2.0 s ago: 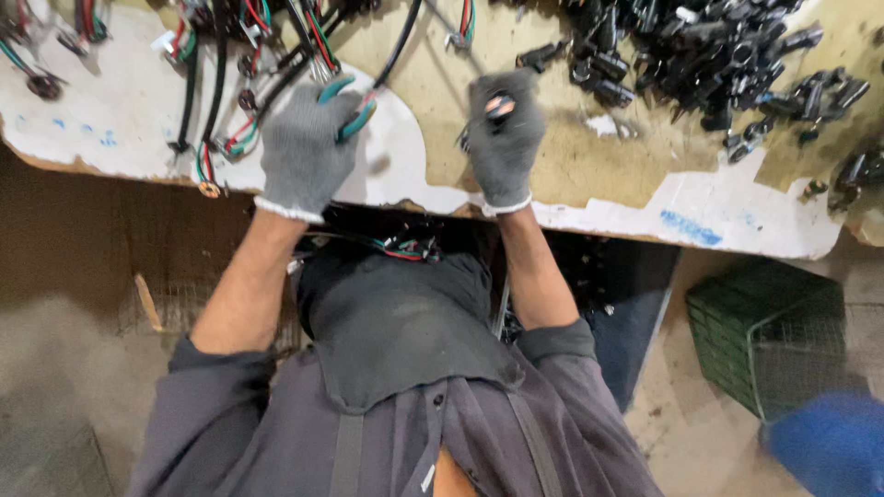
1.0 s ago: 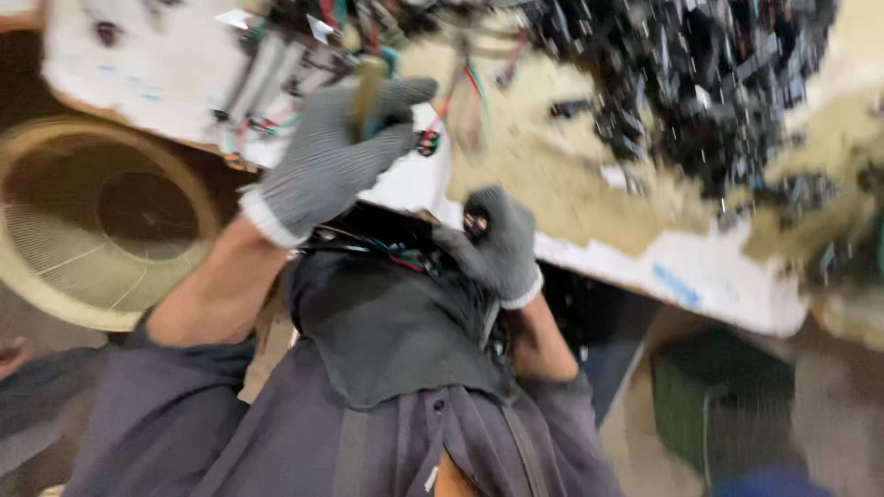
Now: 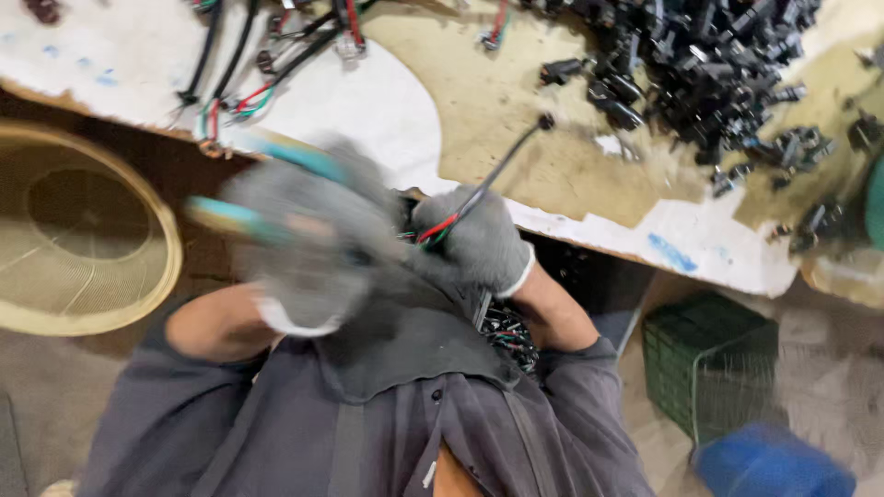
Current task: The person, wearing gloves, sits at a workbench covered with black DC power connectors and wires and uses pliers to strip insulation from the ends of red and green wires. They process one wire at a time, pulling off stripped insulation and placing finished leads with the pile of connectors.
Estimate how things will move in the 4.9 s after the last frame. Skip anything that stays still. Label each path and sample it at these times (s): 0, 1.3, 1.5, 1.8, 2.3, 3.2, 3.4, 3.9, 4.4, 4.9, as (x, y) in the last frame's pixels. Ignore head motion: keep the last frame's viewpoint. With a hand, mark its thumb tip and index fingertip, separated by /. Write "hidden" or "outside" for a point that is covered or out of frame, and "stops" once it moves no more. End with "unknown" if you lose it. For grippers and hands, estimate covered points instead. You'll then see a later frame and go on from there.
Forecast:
teal-handled pliers: (269, 193) (348, 119) (350, 128) (274, 88) (389, 174) (384, 138) (363, 197) (388, 236) (389, 184) (433, 171)
black cylindrical connector: hidden (589, 122) (517, 176) hidden hidden hidden hidden hidden hidden hidden
black cable with red and green wires: hidden (393, 56) (392, 59) (388, 51) (421, 123) (433, 121) (409, 121) (440, 117) (435, 120) (461, 136)
left hand: (371, 228)/(364, 219) (362, 132)/(355, 124) (367, 136)/(362, 121) (346, 140)/(341, 105) (435, 213)/(447, 173) (403, 187)/(403, 174) (404, 243)/(409, 212) (439, 262)/(443, 247) (421, 221)/(415, 200) (454, 219)/(449, 195)
right hand: (417, 255)/(424, 201) (553, 101)/(575, 100) (502, 165)/(502, 162) (467, 192)/(475, 186) (415, 261)/(424, 199) (403, 237)/(415, 212) (400, 255)/(411, 230) (425, 235)/(431, 208) (427, 237)/(425, 200) (424, 256)/(432, 200)

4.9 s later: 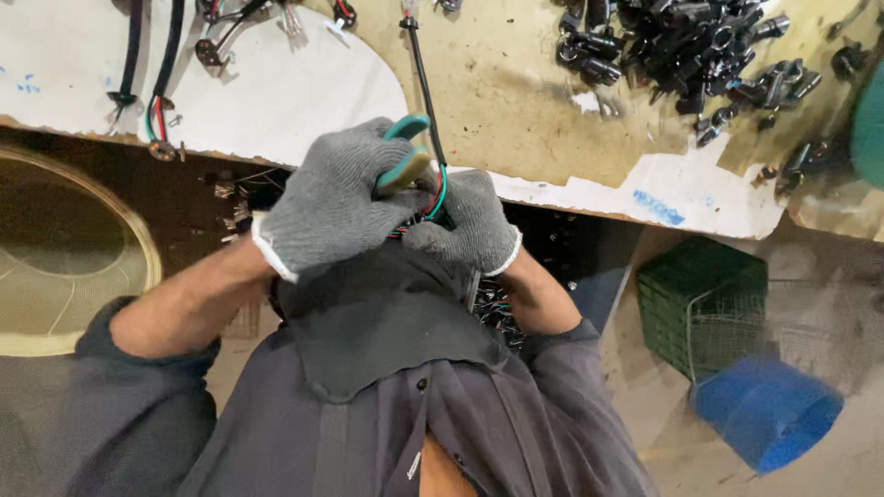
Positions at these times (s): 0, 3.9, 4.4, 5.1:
teal-handled pliers: (402, 152) hidden hidden (319, 64)
handful of black connectors: hidden hidden (519, 22) (547, 46)
left hand: (429, 201)/(421, 176) outside outside (348, 89)/(322, 68)

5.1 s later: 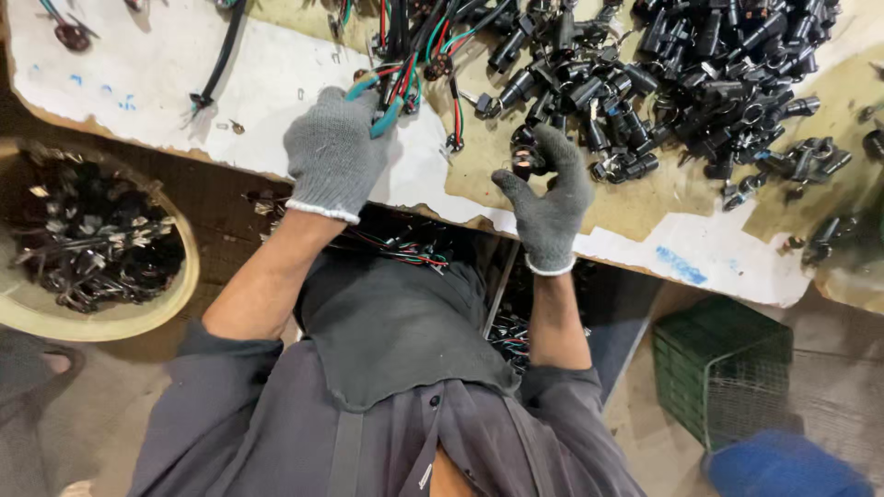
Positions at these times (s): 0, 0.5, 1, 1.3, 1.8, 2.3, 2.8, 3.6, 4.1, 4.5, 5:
teal-handled pliers: (373, 104) (385, 143) (421, 138) (347, 167) (407, 193) (431, 378) (347, 63) (369, 127) (403, 133) (422, 191) (393, 329)
bunch of black wired cables: (410, 41) (420, 65) stops
black cylindrical connector: (525, 155) (494, 219) (478, 211) (483, 229) hidden hidden hidden hidden hidden hidden hidden
black cable with red and green wires: hidden (436, 80) (449, 71) (460, 123) (490, 151) (378, 184) (356, 242) hidden hidden hidden hidden
black cylindrical connector: hidden hidden hidden hidden hidden hidden hidden (548, 182) (478, 220) hidden hidden
black cable with red and green wires: hidden hidden hidden hidden hidden hidden hidden (450, 77) (466, 81) (489, 147) (439, 172)
left hand: (396, 127)/(376, 107) (403, 160)/(402, 142) (420, 173)/(416, 134) (410, 197)/(416, 148) (434, 213)/(447, 185) (468, 337)/(473, 340) (374, 99)/(339, 84) (372, 152)/(374, 130) (401, 143)/(412, 118) (448, 220)/(467, 190) (422, 388)/(451, 375)
right hand: (496, 176)/(531, 141) (479, 210)/(485, 197) (448, 203)/(470, 194) (442, 228)/(474, 213) (419, 246)/(454, 222) (400, 258)/(404, 243) (394, 289)/(394, 273) (511, 186)/(543, 158) (440, 227)/(468, 203) (426, 269)/(448, 206) (413, 273)/(422, 245)

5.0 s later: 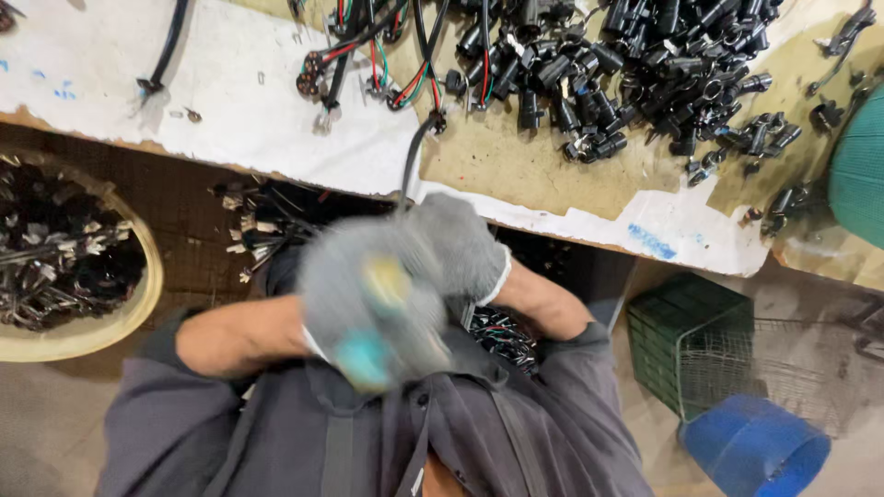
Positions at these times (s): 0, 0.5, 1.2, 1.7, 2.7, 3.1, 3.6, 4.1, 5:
teal-handled pliers: (374, 320) (402, 114) (369, 104) (403, 175) (454, 316) (307, 49) (352, 116) (398, 111) (280, 229)
black cable with red and green wires: hidden (435, 40) (427, 47) (471, 115) (377, 157) (329, 218) hidden hidden hidden
black cylindrical connector: hidden hidden hidden hidden hidden hidden (531, 99) (483, 177) hidden
black cable with red and green wires: hidden hidden hidden hidden hidden hidden (392, 44) (403, 33) (424, 149)
left hand: (408, 377)/(436, 362) (392, 118)/(389, 117) (365, 130)/(378, 102) (440, 204)/(449, 180) (456, 323)/(473, 308) (354, 72)/(308, 52) (370, 146)/(362, 121) (390, 107)/(378, 99) (382, 320)/(399, 289)
right hand: (391, 263)/(398, 234) (473, 147)/(504, 116) (480, 167)/(528, 161) (408, 253)/(413, 175) (393, 300)/(403, 279) (499, 114)/(498, 91) (513, 95)/(529, 80) (452, 160)/(476, 158) (394, 262)/(403, 207)

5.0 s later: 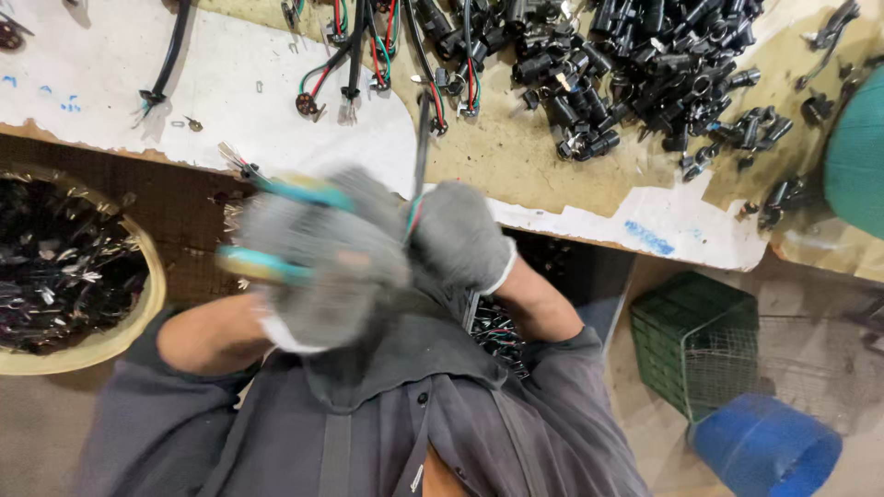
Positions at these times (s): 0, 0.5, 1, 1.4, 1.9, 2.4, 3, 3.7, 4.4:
teal-handled pliers: (279, 228) (321, 85) (285, 79) (317, 76) (345, 135) (124, 155) (223, 59) (275, 106) (297, 80)
black cable with red and green wires: (420, 152) (341, 239) (334, 231) (334, 231) hidden hidden hidden hidden hidden
black cylindrical connector: hidden hidden hidden (452, 25) (431, 182) hidden hidden hidden hidden
black cable with red and green wires: hidden hidden (347, 53) (361, 48) (413, 77) (410, 148) (369, 154) (344, 246) hidden
black cylindrical connector: hidden hidden hidden hidden hidden hidden hidden (508, 33) (540, 95)
black cable with red and green wires: hidden hidden hidden hidden hidden hidden hidden (314, 37) (324, 19)
left hand: (381, 315)/(397, 284) (359, 113)/(323, 88) (301, 109)/(296, 79) (336, 109)/(319, 83) (395, 178)/(406, 125) (330, 237)/(325, 177) (299, 92)/(266, 78) (305, 132)/(294, 127) (334, 114)/(323, 68)
right hand: (393, 263)/(400, 209) (383, 280)/(391, 248) (407, 12)/outside (441, 44)/(464, 16) (410, 216)/(419, 162) (367, 235)/(389, 201) (407, 250)/(400, 234) (509, 71)/(489, 40) (512, 108)/(536, 79)

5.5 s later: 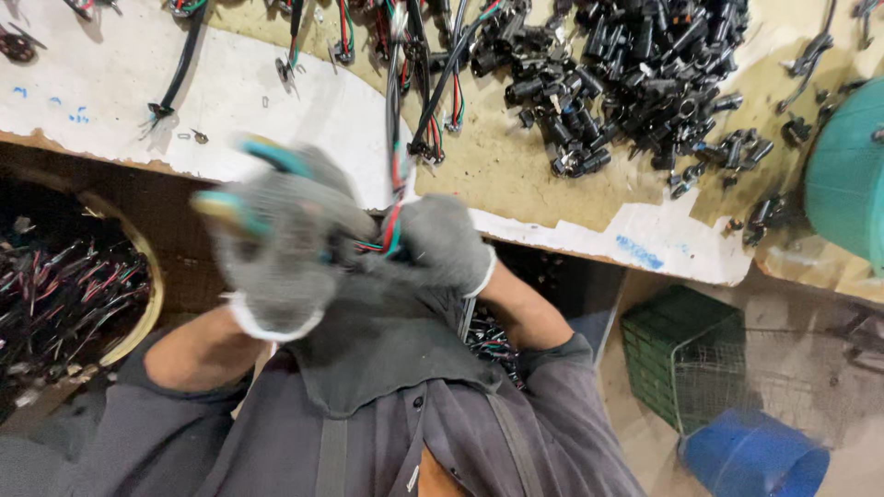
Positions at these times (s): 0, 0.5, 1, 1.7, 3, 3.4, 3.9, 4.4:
teal-handled pliers: (251, 186) (335, 214) (173, 120) (246, 120) (358, 177) (367, 178) (350, 182) (341, 201)
black cable with red and green wires: (395, 145) (331, 130) (329, 215) (313, 228) hidden hidden hidden hidden
black cable with red and green wires: hidden hidden hidden hidden (415, 122) (460, 163) (429, 132) (425, 136)
left hand: (306, 202)/(337, 208) (420, 235)/(403, 217) (304, 133)/(276, 126) (294, 135)/(279, 153) (394, 204)/(401, 168) (405, 208)/(422, 172) (383, 199)/(376, 174) (342, 209)/(333, 198)
right hand: (374, 267)/(398, 243) (391, 240)/(398, 208) (395, 282)/(380, 272) (364, 279)/(365, 269) (410, 239)/(415, 184) (395, 257)/(404, 189) (398, 229)/(425, 205) (403, 211)/(428, 199)

